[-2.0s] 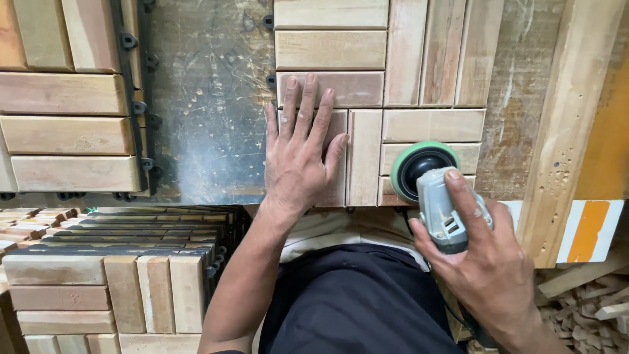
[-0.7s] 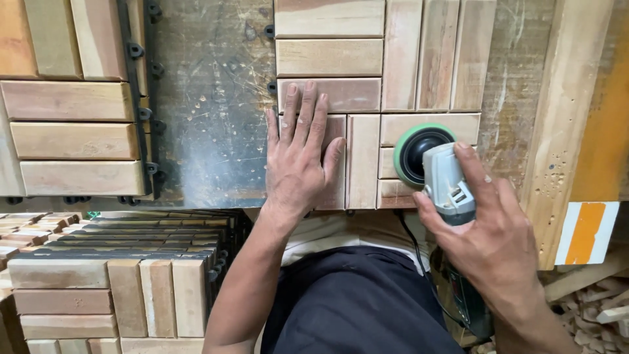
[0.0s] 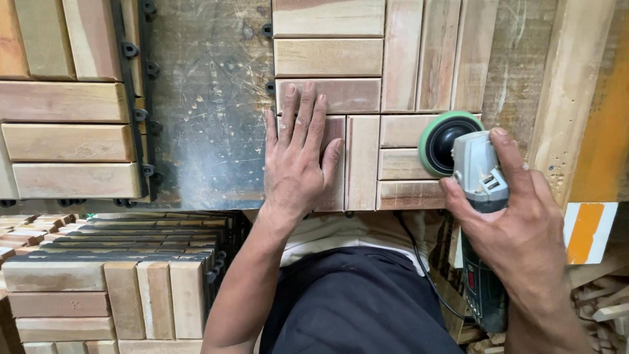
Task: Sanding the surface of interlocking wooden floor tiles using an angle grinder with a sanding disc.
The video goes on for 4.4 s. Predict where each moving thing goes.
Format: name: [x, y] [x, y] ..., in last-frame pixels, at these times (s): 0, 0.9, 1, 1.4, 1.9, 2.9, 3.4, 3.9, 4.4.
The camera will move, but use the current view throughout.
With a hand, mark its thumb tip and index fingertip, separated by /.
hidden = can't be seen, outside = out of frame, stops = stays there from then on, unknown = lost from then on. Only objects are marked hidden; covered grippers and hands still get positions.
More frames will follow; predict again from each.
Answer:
angle grinder with green sanding disc: [485, 200] [507, 170] [497, 171] [462, 176] [438, 180] [469, 171] [484, 171] [503, 170] [512, 168]
right hand: [446, 191]/[496, 131] [471, 146]/[523, 94] [459, 146]/[512, 92] [422, 162]/[470, 98] [400, 173]/[441, 102] [428, 158]/[476, 93] [446, 156]/[493, 97] [464, 150]/[515, 95] [474, 147]/[528, 96]

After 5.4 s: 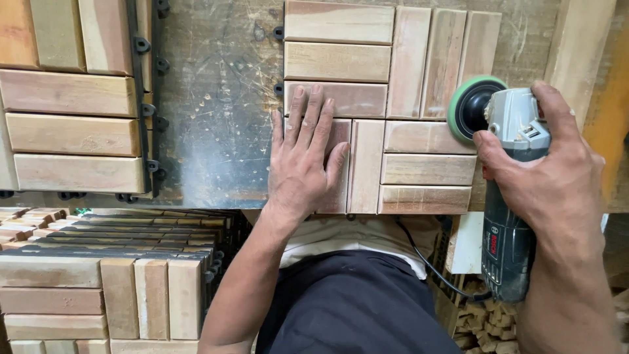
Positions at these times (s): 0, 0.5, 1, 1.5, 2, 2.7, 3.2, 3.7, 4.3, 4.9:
angle grinder with green sanding disc: [518, 158] [519, 141] [521, 124] [521, 99] [528, 81] [543, 51] [523, 96] [486, 157] [501, 97] [475, 40]
right hand: [484, 135]/[535, 86] [483, 115]/[536, 68] [487, 100]/[538, 49] [488, 72]/[538, 20] [493, 48]/outside [510, 12]/outside [492, 65]/[542, 11] [450, 139]/[493, 73] [468, 58]/outside outside

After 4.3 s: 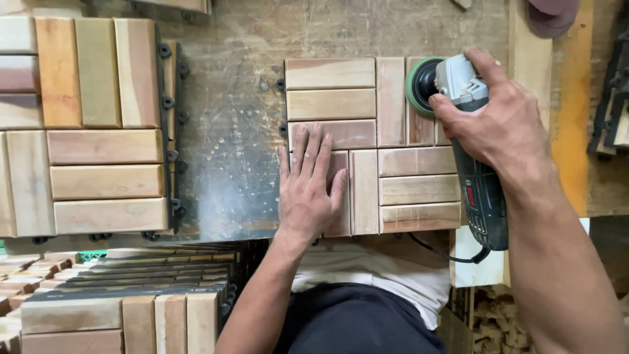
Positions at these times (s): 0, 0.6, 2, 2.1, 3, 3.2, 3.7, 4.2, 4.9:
angle grinder with green sanding disc: [469, 125] [442, 83] [438, 157] [440, 165] [435, 124] [431, 103] [387, 91] [354, 99] [334, 122]
left hand: [345, 171]/[330, 134] [345, 171]/[329, 132] [344, 169]/[326, 133] [343, 169]/[320, 131] [347, 168]/[311, 128] [347, 168]/[314, 128] [346, 168]/[313, 127] [337, 168]/[293, 129] [320, 182]/[280, 133]
right hand: [438, 97]/[470, 50] [412, 41]/[443, 1] [401, 144]/[416, 89] [404, 152]/[418, 99] [396, 100]/[418, 48] [392, 76]/[416, 29] [346, 66]/[368, 16] [313, 80]/[330, 23] [292, 109]/[302, 51]

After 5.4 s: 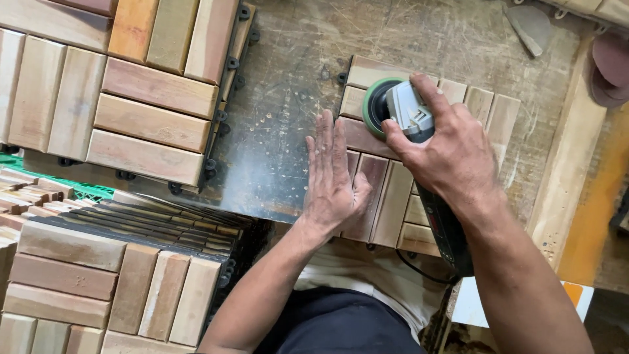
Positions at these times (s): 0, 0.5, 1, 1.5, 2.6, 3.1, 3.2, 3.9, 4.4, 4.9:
angle grinder with green sanding disc: [422, 149] [464, 167] [465, 181] [446, 186] [421, 180] [414, 178] [408, 177] [390, 171] [384, 173] [375, 190]
left hand: [359, 182]/[338, 123] [362, 179]/[347, 125] [362, 177]/[343, 126] [362, 177]/[339, 125] [356, 172]/[332, 124] [340, 186]/[300, 141] [347, 190]/[310, 143] [327, 185]/[299, 146] [304, 200]/[283, 152] [292, 203]/[281, 156]
right hand: [387, 125]/[415, 76] [434, 139]/[465, 95] [434, 156]/[467, 109] [414, 165]/[444, 116] [387, 165]/[416, 109] [380, 164]/[409, 107] [376, 164]/[403, 106] [357, 159]/[378, 101] [351, 165]/[369, 103] [346, 188]/[357, 124]

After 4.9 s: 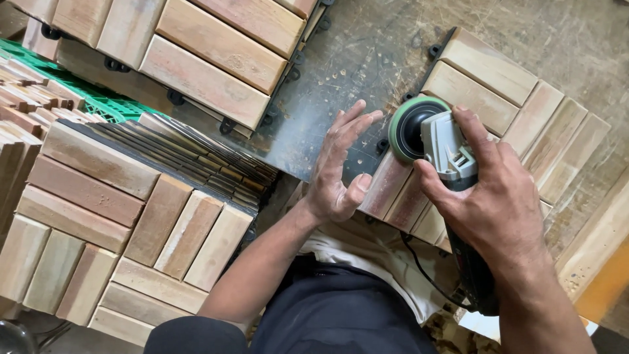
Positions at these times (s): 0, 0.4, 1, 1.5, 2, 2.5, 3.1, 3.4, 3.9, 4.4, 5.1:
angle grinder with green sanding disc: [458, 183] [450, 209] [427, 252] [448, 261] [474, 243] [523, 216] [503, 249] [490, 263] [469, 295] [486, 313] [541, 335]
left hand: [369, 175]/[370, 120] [366, 177]/[369, 124] [444, 104]/[459, 59] [466, 96]/[484, 56] [458, 88]/[481, 54] [457, 89]/[480, 55] [456, 88]/[480, 56] [456, 89]/[479, 58] [456, 91]/[475, 59] [485, 133]/[479, 67] [497, 153]/[504, 88]
right hand: [422, 173]/[461, 106] [414, 205]/[450, 137] [393, 248]/[418, 190] [414, 254]/[442, 199] [439, 233]/[476, 177] [490, 197]/[538, 144] [468, 238]/[519, 184] [456, 252]/[498, 199] [435, 278]/[477, 234] [455, 291]/[502, 255] [517, 306]/[566, 278]

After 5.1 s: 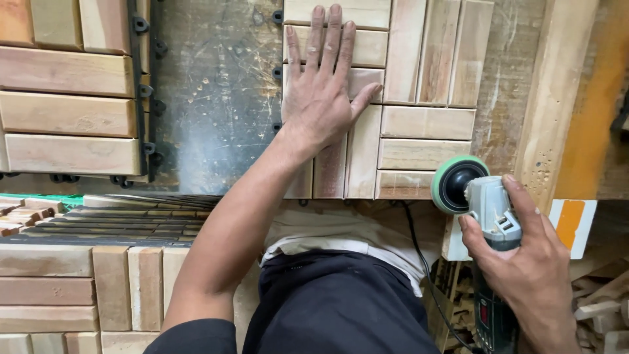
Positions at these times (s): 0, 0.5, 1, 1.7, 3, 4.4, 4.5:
angle grinder with green sanding disc: [498, 244] [511, 231] [503, 208] [446, 206] [443, 165] [514, 150] [516, 146]
left hand: [384, 86]/[352, 21] [384, 85]/[352, 21] [384, 85]/[353, 19] [386, 84]/[354, 19] [368, 73]/[356, 21] stops
right hand: [465, 225]/[506, 176] [481, 206]/[524, 166] [470, 186]/[513, 140] [412, 198]/[449, 136] [408, 153]/[446, 87] [481, 119]/[526, 78] [483, 115]/[528, 74]

